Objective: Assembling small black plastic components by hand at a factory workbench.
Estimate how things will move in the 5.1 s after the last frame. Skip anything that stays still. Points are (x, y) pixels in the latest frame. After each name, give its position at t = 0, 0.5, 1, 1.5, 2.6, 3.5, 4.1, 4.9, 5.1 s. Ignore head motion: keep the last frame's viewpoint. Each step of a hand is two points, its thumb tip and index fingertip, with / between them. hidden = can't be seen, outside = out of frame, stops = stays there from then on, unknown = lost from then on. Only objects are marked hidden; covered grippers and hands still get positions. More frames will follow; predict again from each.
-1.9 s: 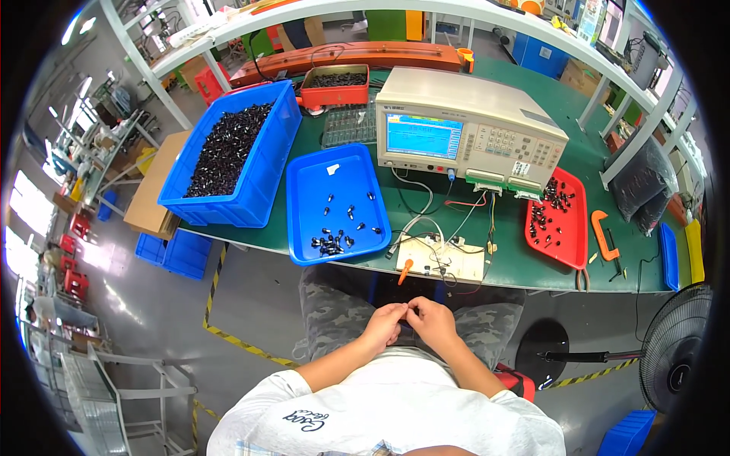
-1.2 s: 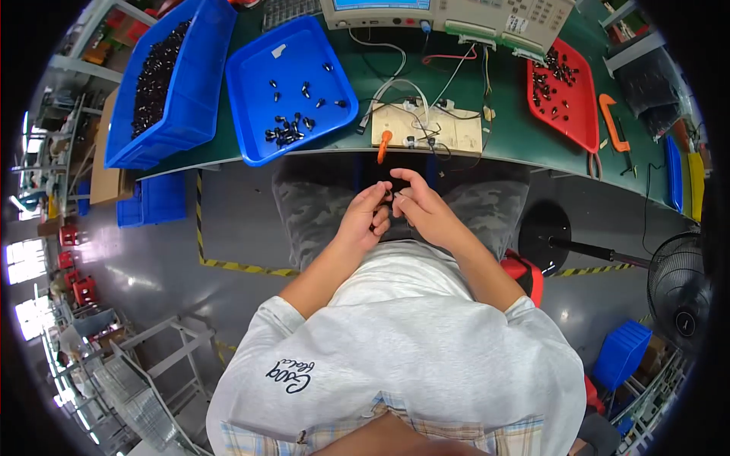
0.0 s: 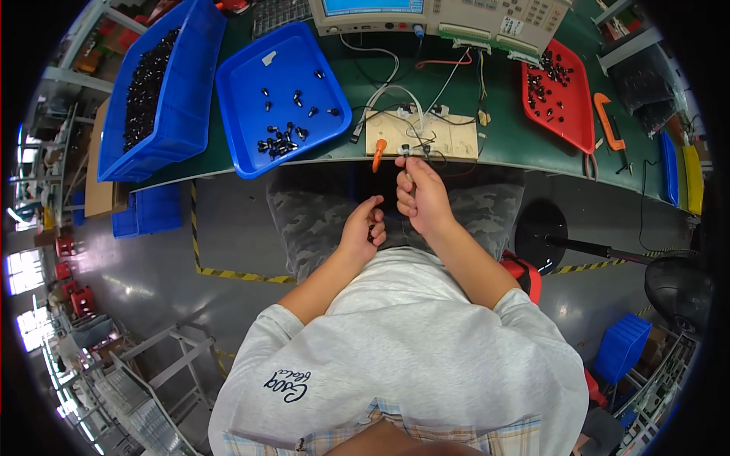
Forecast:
thin metal rod tool: (408, 173) (412, 181) hidden hidden (391, 202) (414, 176) stops
small black component: hidden hidden hidden hidden (385, 197) (408, 150) stops
left hand: (373, 199)/(381, 200) (366, 196)/(376, 198) (357, 190)/(371, 193) (378, 192)/(392, 201) (379, 191)/(387, 192) (374, 200)/(371, 183) (376, 197)/(385, 193) (381, 195)/(390, 201) (379, 194)/(388, 200)
right hand: (411, 160)/(400, 163) (413, 158)/(400, 163) (386, 217)/(389, 191) (386, 215)/(386, 209) (396, 200)/(382, 178) (415, 160)/(403, 163) stops

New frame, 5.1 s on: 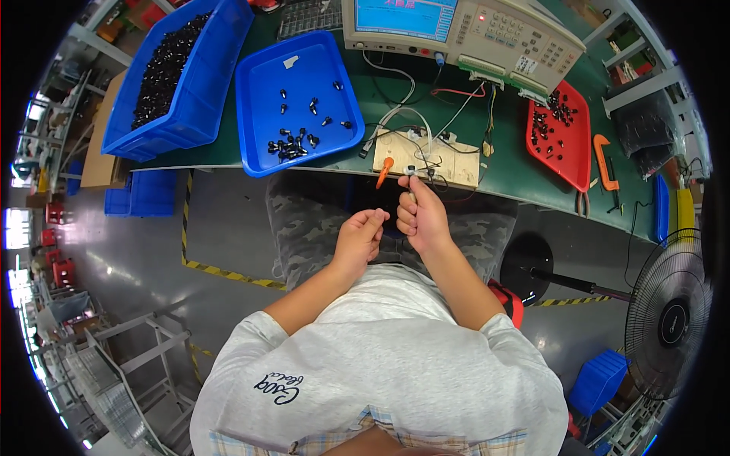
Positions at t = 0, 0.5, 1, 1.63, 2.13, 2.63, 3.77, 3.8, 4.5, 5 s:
thin metal rod tool: (412, 194) (413, 193) (401, 203) (386, 216) (398, 207) (411, 198) (414, 195) (414, 196) (414, 193) (413, 201)
small black component: (411, 170) (411, 171) (397, 189) (381, 211) (395, 191) (409, 171) stops
left hand: (379, 210)/(386, 218) (376, 206)/(384, 216) (370, 204)/(379, 217) (367, 200)/(383, 210) (378, 209)/(390, 216) (357, 214)/(366, 217) (373, 205)/(377, 206) (372, 205)/(377, 206) (378, 211)/(384, 207) (360, 204)/(371, 221)
right hand: (415, 179)/(402, 183) (415, 180)/(403, 183) (414, 188)/(402, 193) (388, 216)/(378, 194) (390, 223)/(377, 201) (414, 182)/(400, 184) (416, 180)/(404, 181) (417, 180)/(404, 181) (418, 180)/(404, 181) (416, 186)/(402, 188)

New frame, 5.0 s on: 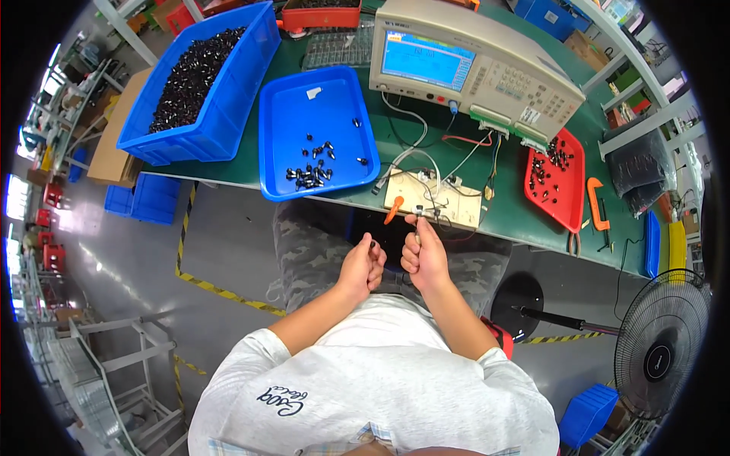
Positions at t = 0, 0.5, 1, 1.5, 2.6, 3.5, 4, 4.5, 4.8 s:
thin metal rod tool: (417, 236) (400, 250) (400, 256) hidden (416, 243) hidden hidden hidden hidden
small black component: (373, 243) (391, 248) (393, 255) (404, 236) (417, 209) hidden hidden hidden hidden
left hand: (367, 235)/(376, 252) (382, 243)/(386, 241) (387, 251)/(390, 249) (382, 240)/(386, 242) (361, 238)/(366, 240) (357, 223)/(364, 226) (381, 231)/(389, 236) (401, 241)/(402, 260) (392, 243)/(402, 249)
right hand: (421, 222)/(408, 223) (402, 251)/(397, 229) (403, 260)/(390, 239) (406, 243)/(395, 234) (421, 221)/(410, 220) (368, 272)/(364, 260) (378, 270)/(380, 262) (393, 270)/(397, 261) (402, 249)/(409, 240)

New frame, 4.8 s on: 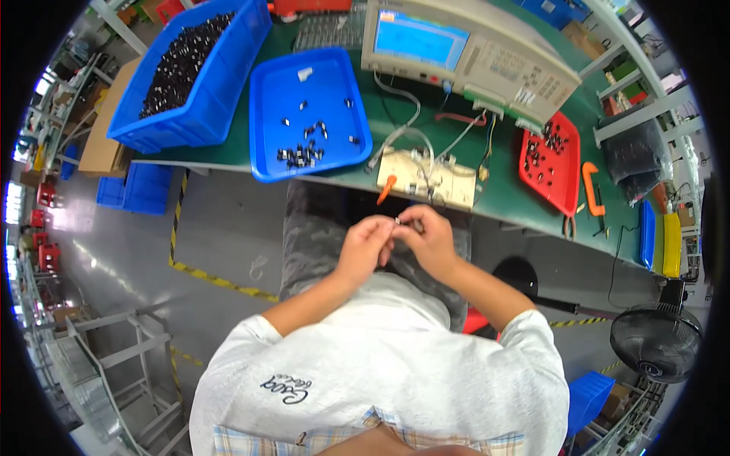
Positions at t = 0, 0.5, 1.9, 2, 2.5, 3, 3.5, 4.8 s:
thin metal rod tool: hidden (399, 231) (410, 219) (409, 218) (409, 213) (403, 220) (397, 226) (409, 223)
small black component: (397, 221) (394, 226) (414, 193) (412, 193) (412, 191) (411, 194) hidden (409, 200)
left hand: (386, 222)/(396, 229) (385, 217)/(392, 220) (377, 223)/(378, 212) (377, 221)/(377, 212) (370, 226)/(373, 214) (371, 226)/(375, 215) (370, 215)/(370, 210) (376, 215)/(378, 205)
right hand: (397, 229)/(404, 220) (401, 232)/(399, 206) (414, 204)/(403, 203) (413, 202)/(402, 204) (415, 198)/(402, 201) (412, 201)/(401, 206) (399, 222)/(392, 207) (409, 206)/(399, 207)

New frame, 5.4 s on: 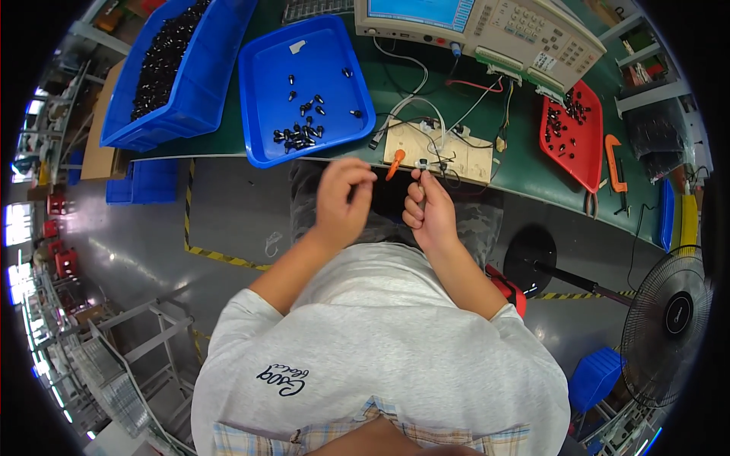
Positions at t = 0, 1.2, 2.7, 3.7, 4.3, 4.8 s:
shallow blue plastic tray: (305, 91) (318, 93) (284, 86) (277, 86) (294, 90) (308, 94)
bunch of small black components: (299, 135) (299, 135) (313, 141) (324, 149) (310, 148) (298, 148)
left hand: (366, 176)/(369, 172) (322, 129)/(298, 93) (310, 126)/(269, 102) (316, 133)/(270, 105) unknown
right hand: (427, 173)/(415, 175) (422, 176)/(410, 179) (408, 182)/(409, 177) stops

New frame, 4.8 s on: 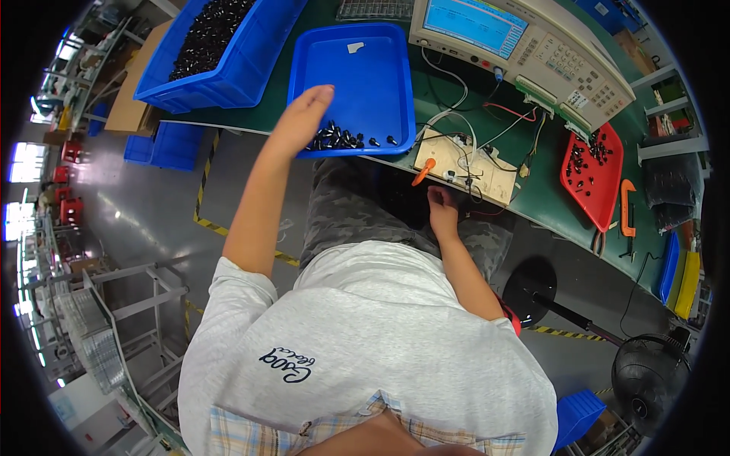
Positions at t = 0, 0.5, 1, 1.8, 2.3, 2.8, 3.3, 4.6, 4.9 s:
bunch of small black components: (335, 138) (349, 137) (363, 133) (367, 131) (377, 130) (399, 130) (397, 124) stops
left hand: (335, 95)/(331, 90) (342, 96)/(349, 101) (339, 89)/(349, 98) (348, 94)/(360, 104) (355, 95)/(360, 106) (412, 111)/(391, 92) (415, 134)/(406, 103) (424, 147)/(408, 124) (423, 145)/(407, 135)

